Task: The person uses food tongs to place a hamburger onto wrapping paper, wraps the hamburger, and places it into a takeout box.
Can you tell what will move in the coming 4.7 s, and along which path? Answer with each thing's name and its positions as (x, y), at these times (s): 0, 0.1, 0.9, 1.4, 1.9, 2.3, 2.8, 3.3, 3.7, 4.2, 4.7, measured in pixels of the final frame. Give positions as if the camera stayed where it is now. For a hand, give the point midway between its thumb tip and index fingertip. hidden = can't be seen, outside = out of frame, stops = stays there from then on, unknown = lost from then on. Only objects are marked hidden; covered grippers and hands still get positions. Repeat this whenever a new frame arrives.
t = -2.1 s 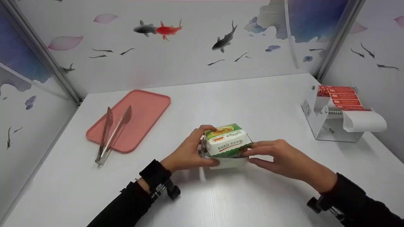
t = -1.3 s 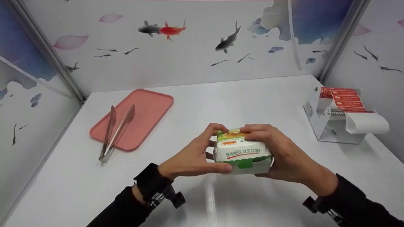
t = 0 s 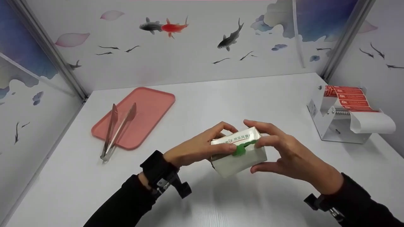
white and green burger box: (239, 152) (238, 151) (243, 131) (244, 130) (245, 130) (244, 131) stops
left hand: (240, 141) (240, 140) (242, 124) (244, 122) (243, 119) (241, 118) (242, 118) (241, 118) stops
right hand: (256, 157) (255, 156) (252, 145) (252, 145) (249, 145) (248, 146) (248, 145) (249, 140) (248, 139) (244, 142) (240, 143)

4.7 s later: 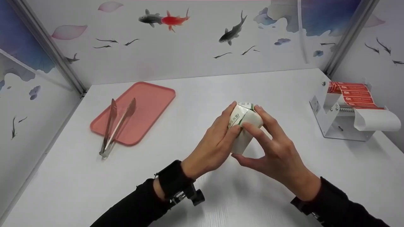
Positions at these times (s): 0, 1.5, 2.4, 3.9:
white and green burger box: (244, 127) (243, 111) (245, 115) (244, 118)
left hand: (241, 115) (241, 115) (234, 106) (236, 109)
right hand: (242, 141) (251, 131) (257, 129) (257, 128)

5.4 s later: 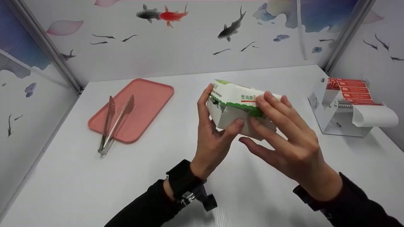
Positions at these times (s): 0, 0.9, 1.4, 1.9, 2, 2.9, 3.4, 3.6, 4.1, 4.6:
right hand: (251, 127) (252, 136) (255, 136) (256, 132) (256, 130) (254, 139) (253, 139) (251, 137) (253, 121) (252, 114)

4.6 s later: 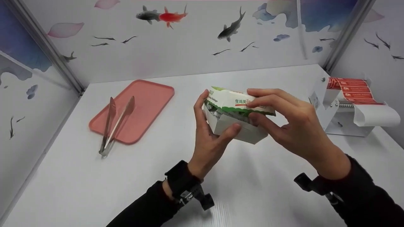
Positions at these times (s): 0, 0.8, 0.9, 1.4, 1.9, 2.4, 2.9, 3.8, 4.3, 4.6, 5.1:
white and green burger box: (239, 115) (231, 111) (229, 111) (233, 113) (234, 116) (232, 117) (228, 114) (228, 113) (230, 115) (232, 116) (235, 115)
left hand: (226, 107) (222, 105) (220, 104) (219, 104) (218, 104) (221, 105) (217, 105) (216, 107) (218, 108) stops
right hand: (252, 114) (247, 116) (246, 116) (255, 113) (262, 115) (258, 120) (253, 120) (237, 121) (234, 130) (236, 130) (238, 129)

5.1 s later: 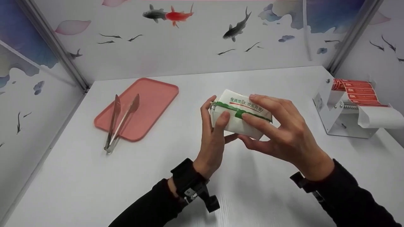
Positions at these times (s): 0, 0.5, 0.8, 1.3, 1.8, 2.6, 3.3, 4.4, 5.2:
white and green burger box: (241, 114) (244, 116) (242, 115) (247, 113) (251, 124) (253, 127) (261, 127) (271, 129) (270, 131)
left hand: (226, 105) (226, 106) (225, 104) (231, 106) (247, 112) (249, 113) (259, 126) (265, 141) (266, 142)
right hand: (245, 127) (245, 127) (247, 126) (251, 125) (258, 136) (256, 138) (267, 138) (275, 141) (276, 140)

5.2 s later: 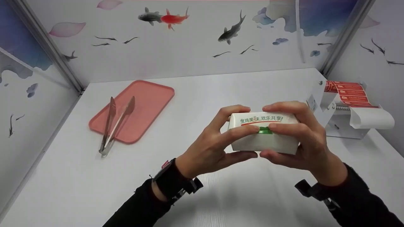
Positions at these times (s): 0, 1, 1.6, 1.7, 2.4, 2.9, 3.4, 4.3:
white and green burger box: (264, 132) (265, 134) (261, 139) (261, 139) (258, 138) (256, 138) (251, 139) hidden
left hand: (260, 144) (261, 148) (261, 152) (261, 151) (263, 153) (261, 153) (252, 152) unknown
right hand: (269, 141) (271, 148) (268, 151) (269, 151) (266, 149) (265, 151) (258, 141) unknown

